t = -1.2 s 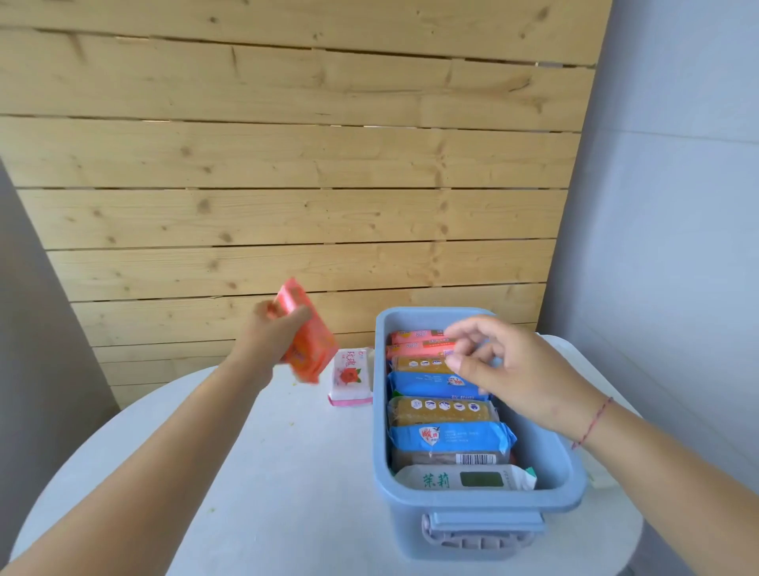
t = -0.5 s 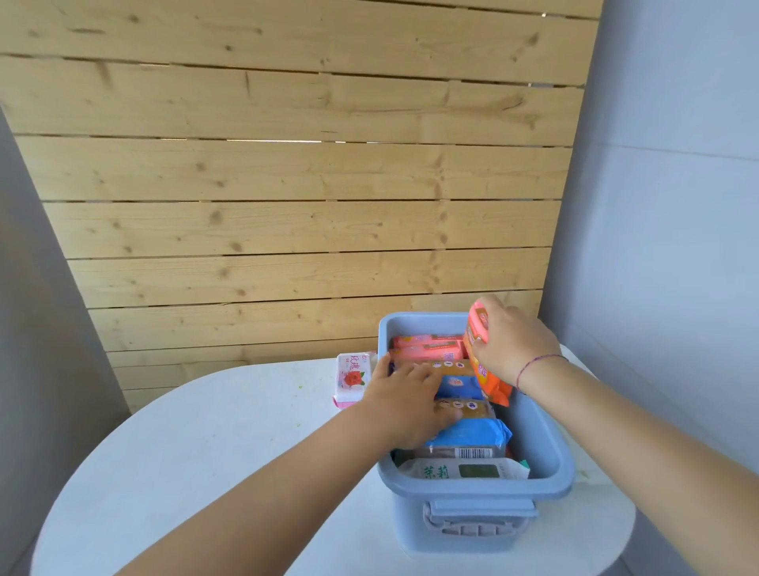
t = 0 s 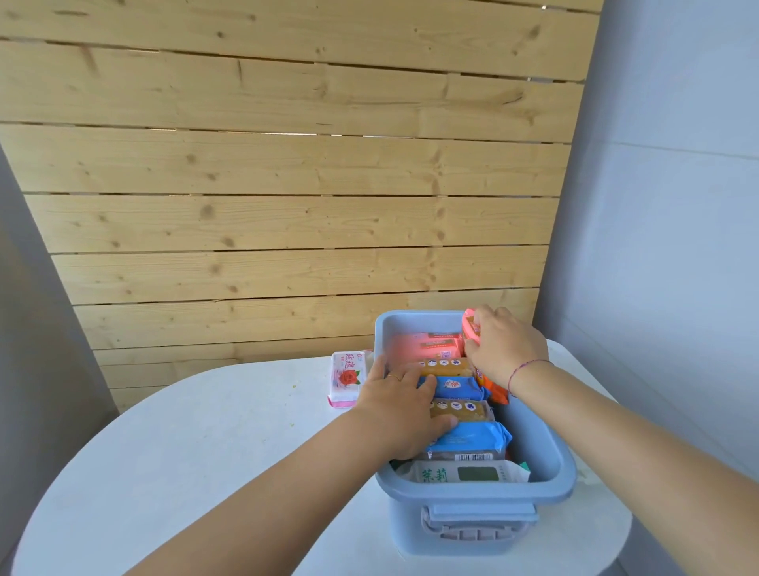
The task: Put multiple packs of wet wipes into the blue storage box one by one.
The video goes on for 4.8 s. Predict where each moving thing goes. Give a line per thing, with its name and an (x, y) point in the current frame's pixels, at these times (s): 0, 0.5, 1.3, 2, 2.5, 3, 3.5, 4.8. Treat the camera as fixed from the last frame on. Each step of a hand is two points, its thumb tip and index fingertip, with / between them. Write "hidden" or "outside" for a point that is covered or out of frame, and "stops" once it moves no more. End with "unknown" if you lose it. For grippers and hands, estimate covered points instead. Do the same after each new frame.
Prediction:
white and pink rose-print wipes pack: (349, 378) (349, 378) (351, 367) (324, 363) (475, 351) (527, 427) (516, 434) (513, 427)
left hand: (456, 410)/(433, 368) (453, 413)/(431, 374) (362, 387)/(354, 369) (334, 354)/(311, 363) (505, 377)/(465, 338) (477, 454)/(458, 392) (474, 453)/(455, 390) (441, 416)/(421, 364)
right hand: (467, 333)/(473, 316) (504, 362)/(467, 347) (429, 412)/(413, 390) (420, 392)/(409, 368) (454, 336)/(473, 305) (511, 387)/(508, 356) (486, 394)/(490, 377) (531, 374)/(522, 376)

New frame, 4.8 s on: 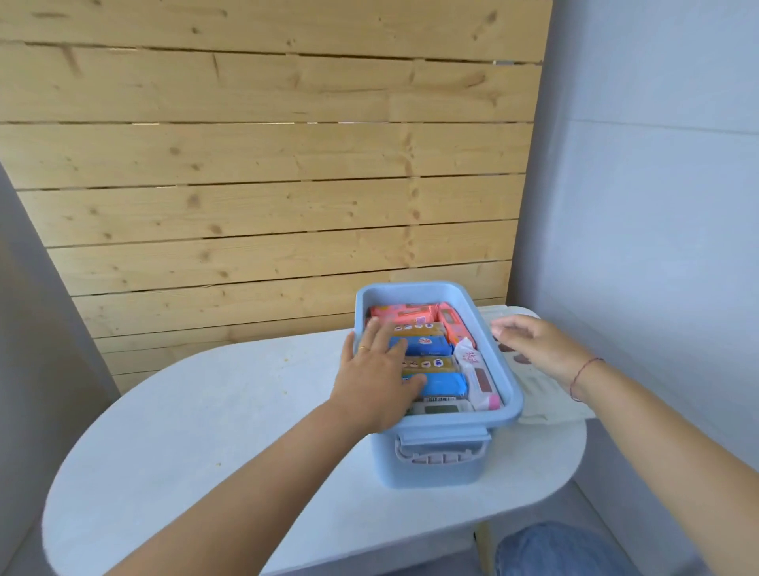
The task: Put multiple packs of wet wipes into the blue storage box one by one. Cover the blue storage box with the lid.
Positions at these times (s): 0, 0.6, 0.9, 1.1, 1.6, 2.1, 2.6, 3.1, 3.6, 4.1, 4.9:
white plastic lid with handle: (535, 371) (535, 371) (535, 371) (534, 364) (504, 292) (444, 341) (430, 344) (410, 348) (311, 353) (306, 345) (320, 337)
blue storage box: (433, 385) (433, 385) (433, 385) (433, 385) (433, 385) (433, 385) (433, 385) (421, 420) (318, 419) (314, 410) (326, 396)
left hand: (413, 367)/(396, 326) (363, 357)/(368, 343) (399, 343)/(376, 312) (403, 351)/(377, 320) (378, 322)/(371, 323) (369, 319)/(376, 347) (375, 336)/(377, 347) (358, 349)/(364, 356) (220, 369)/(221, 398) (227, 325)/(228, 357) (218, 330)/(225, 337)
right hand: (492, 329)/(485, 331) (504, 327)/(498, 331) (567, 372)/(596, 367) (571, 385)/(595, 388) (500, 297)/(492, 276) (361, 409)/(373, 386) (350, 408)/(345, 380) (480, 369)/(478, 388) (396, 318)/(389, 332) (388, 323)/(394, 332) (403, 321)/(405, 311)

